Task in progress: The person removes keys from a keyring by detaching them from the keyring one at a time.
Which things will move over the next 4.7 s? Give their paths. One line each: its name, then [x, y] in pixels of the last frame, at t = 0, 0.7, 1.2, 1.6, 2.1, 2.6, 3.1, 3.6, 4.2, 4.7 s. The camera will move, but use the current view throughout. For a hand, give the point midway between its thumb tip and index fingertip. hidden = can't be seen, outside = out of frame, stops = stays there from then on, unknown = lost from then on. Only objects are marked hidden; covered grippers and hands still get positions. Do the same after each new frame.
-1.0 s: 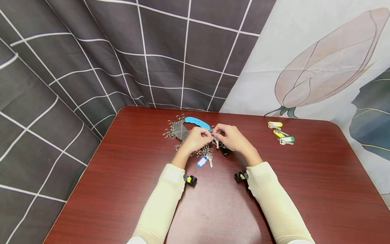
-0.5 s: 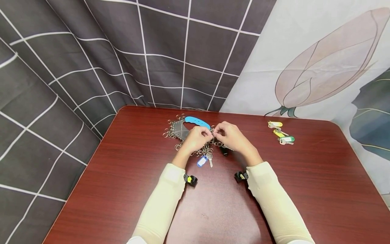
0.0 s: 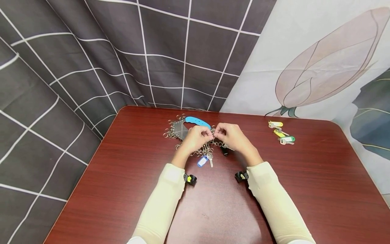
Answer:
key with red tag: [215, 139] [215, 139] [216, 139] [216, 139] [218, 135] [226, 130] [229, 128] [234, 127] [245, 125] [276, 132]
left hand: [215, 139] [214, 138] [216, 139] [215, 139] [216, 140] [221, 137] [223, 138] [219, 134] [209, 133] [200, 139]
right hand: [218, 135] [217, 135] [218, 135] [219, 135] [222, 129] [231, 124] [234, 123] [239, 121] [253, 118] [285, 127]

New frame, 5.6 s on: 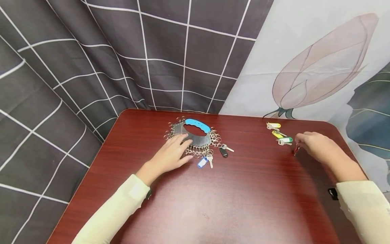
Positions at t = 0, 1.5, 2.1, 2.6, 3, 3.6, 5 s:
key with red tag: [296, 148] hidden [283, 148] stops
left hand: [193, 149] [210, 145] [214, 144] [216, 146] [218, 148] [221, 146] [218, 147]
right hand: [302, 146] [252, 141] [227, 145] [223, 148] [227, 148] [226, 145] [222, 144]

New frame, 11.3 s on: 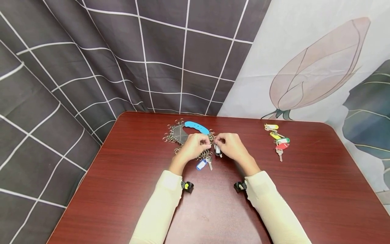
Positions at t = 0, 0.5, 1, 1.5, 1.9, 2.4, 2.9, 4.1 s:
key with black tag: [218, 150] [222, 145] [232, 137] [240, 134] [247, 134] [273, 144] [290, 154] [286, 160]
left hand: [212, 147] [213, 146] [220, 146] [222, 149] [222, 148] [207, 148] [193, 153] [191, 152]
right hand: [218, 143] [223, 137] [234, 130] [242, 127] [251, 127] [275, 138] [292, 151] [279, 146]

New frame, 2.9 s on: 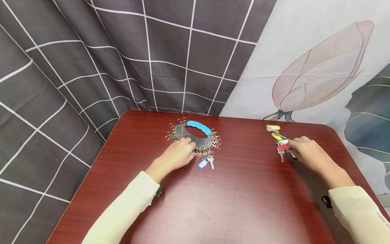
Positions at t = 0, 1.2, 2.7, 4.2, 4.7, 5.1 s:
key with blue tag: [205, 163] [205, 163] [205, 163] [213, 159] [212, 155] [212, 153]
left hand: [196, 152] [193, 150] [208, 158] [213, 154] [211, 149] [213, 145]
right hand: [294, 152] [281, 146] [216, 155] [219, 149] [218, 148] [218, 144]

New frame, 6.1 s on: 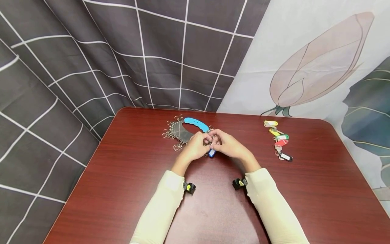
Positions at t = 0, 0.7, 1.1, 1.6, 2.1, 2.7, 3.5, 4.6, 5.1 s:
left hand: [214, 145] [213, 142] [212, 142] [211, 141] [209, 139] [210, 140] [209, 141] [206, 140] [206, 139]
right hand: [212, 142] [214, 139] [215, 140] [219, 146] [216, 141] [214, 139] stops

